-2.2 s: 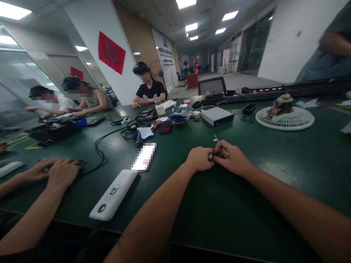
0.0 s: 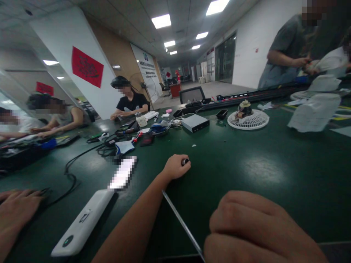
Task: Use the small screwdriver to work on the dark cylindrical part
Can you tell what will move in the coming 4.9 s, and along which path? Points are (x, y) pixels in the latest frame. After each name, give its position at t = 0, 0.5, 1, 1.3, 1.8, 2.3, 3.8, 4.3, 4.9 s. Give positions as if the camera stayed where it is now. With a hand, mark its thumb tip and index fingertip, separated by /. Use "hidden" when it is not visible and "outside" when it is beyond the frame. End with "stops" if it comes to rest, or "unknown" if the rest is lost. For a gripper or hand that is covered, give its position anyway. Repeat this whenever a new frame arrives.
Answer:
small screwdriver: (192, 240) (207, 218) (217, 205) (200, 152) (197, 161) (195, 160) (199, 152) (198, 153) (202, 149)
left hand: (190, 164)/(188, 168) (191, 164)/(187, 168) (193, 167)/(188, 167) (191, 165)/(187, 162) (190, 167)/(187, 161) (190, 165)/(186, 162) (188, 163)/(183, 160) (190, 166)/(188, 162) (191, 167)/(191, 161)

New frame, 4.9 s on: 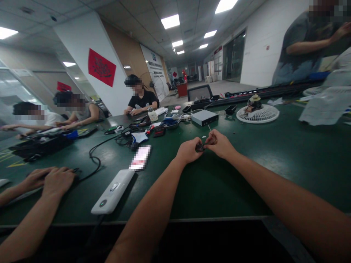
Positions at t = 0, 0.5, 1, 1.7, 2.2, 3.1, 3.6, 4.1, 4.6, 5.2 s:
small screwdriver: (212, 134) (210, 140) (208, 141) (207, 143) (207, 145) (208, 148) (210, 143) (209, 145) (211, 139) (209, 140)
dark cylindrical part: (199, 147) (201, 150) (192, 144) (193, 145) (194, 145) (196, 149) (195, 148) (195, 146) (197, 149) (198, 151)
left hand: (202, 151)/(202, 146) (201, 152)/(204, 149) (193, 148)/(194, 143) (194, 148)/(195, 144) (195, 149)/(196, 145) (200, 151)/(196, 150) (200, 152)/(197, 150) (194, 152)/(198, 146) (199, 152)/(200, 144) (196, 154)/(199, 151)
right hand: (205, 146)/(210, 140) (203, 150)/(208, 146) (204, 138)/(203, 145) (204, 143)/(202, 141) (205, 146)/(202, 146) (205, 151)/(205, 152) (206, 149)/(212, 150) (205, 152)/(208, 150) (209, 140)/(210, 145) (205, 146)/(205, 143)

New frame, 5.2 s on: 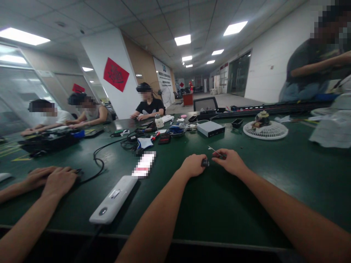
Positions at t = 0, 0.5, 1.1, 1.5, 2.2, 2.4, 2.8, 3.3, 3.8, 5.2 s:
small screwdriver: (218, 153) (215, 157) (213, 159) (211, 160) (214, 164) (215, 163) (214, 162) (220, 156) (213, 159) (218, 159)
left hand: (203, 167)/(206, 163) (205, 167)/(207, 163) (211, 170)/(209, 165) (203, 164)/(200, 163) (207, 166)/(203, 166) (207, 165)/(204, 167) (207, 166)/(203, 167) (205, 164)/(201, 163) (207, 163)/(203, 163) (214, 168)/(211, 164)
right hand: (213, 159)/(213, 156) (212, 163)/(210, 161) (210, 164)/(209, 160) (213, 161)/(208, 161) (214, 164)/(207, 165) (214, 163)/(207, 163) (213, 163)/(206, 164) (216, 161)/(218, 163) (212, 165)/(210, 163) (212, 164)/(213, 162)

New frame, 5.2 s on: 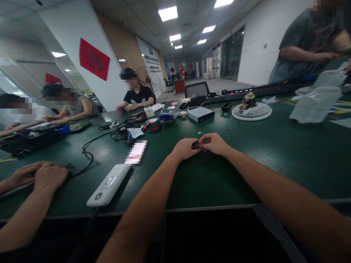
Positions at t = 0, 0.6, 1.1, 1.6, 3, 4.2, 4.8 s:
left hand: (201, 150)/(199, 147) (195, 145)/(194, 142) stops

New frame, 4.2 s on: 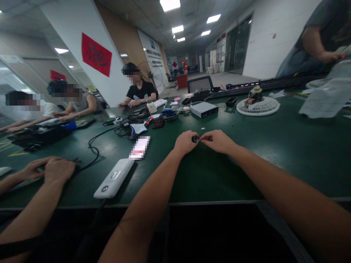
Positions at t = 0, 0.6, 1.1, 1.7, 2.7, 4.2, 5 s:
small screwdriver: (205, 139) (206, 139) (206, 137) (205, 140) (205, 138) (203, 143) (216, 131)
dark cylindrical part: (195, 139) (196, 139) (195, 139) (196, 139) (195, 139) (190, 137) (188, 136)
small round metal cap: hidden hidden hidden hidden (199, 147) (199, 147) (213, 138)
left hand: (197, 141)/(198, 139) (197, 141)/(199, 139) (196, 141)/(199, 138) (197, 141)/(199, 138) (199, 144)/(196, 139) (195, 140)/(191, 137) (192, 139)/(188, 136)
right hand: (203, 141)/(200, 141) (203, 142)/(200, 142) (204, 141)/(201, 140) (205, 143)/(203, 142) (200, 145)/(204, 144) (202, 150)/(198, 146) (213, 135)/(215, 136)

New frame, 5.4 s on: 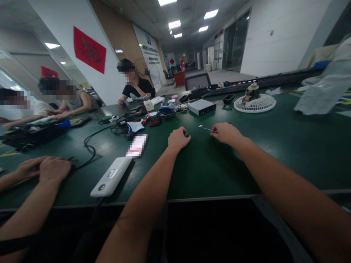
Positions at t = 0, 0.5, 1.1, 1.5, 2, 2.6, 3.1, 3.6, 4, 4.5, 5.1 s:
small screwdriver: (212, 130) (210, 133) (212, 129) (209, 130) (208, 131) (206, 132) (205, 133) (203, 132) (206, 128) (206, 129) (203, 131)
dark cylindrical part: (186, 134) (186, 134) (186, 134) (186, 134) (186, 134) (186, 134) (187, 134) (190, 134) (192, 134) (194, 136) (195, 136)
small round metal cap: (210, 136) (209, 137) (202, 135) (202, 135) (202, 135) (201, 135) (200, 135) hidden hidden hidden hidden
left hand: (190, 137)/(186, 134) (190, 137)/(186, 134) (190, 137)/(186, 134) (190, 137)/(186, 134) (191, 137)/(186, 134) (191, 137)/(187, 134) (191, 137)/(187, 134) (188, 138)/(194, 133) (194, 139)/(194, 133) (199, 141)/(201, 134) (199, 141)/(200, 135)
right hand: (212, 134)/(212, 135) (212, 139)/(208, 137) (211, 132)/(213, 133) (209, 132)/(207, 132) (208, 133)/(203, 131) (206, 136)/(201, 134) (204, 137)/(201, 133) (202, 137)/(203, 135) (201, 134)/(201, 134) (200, 135)/(202, 135) (199, 135)/(201, 132)

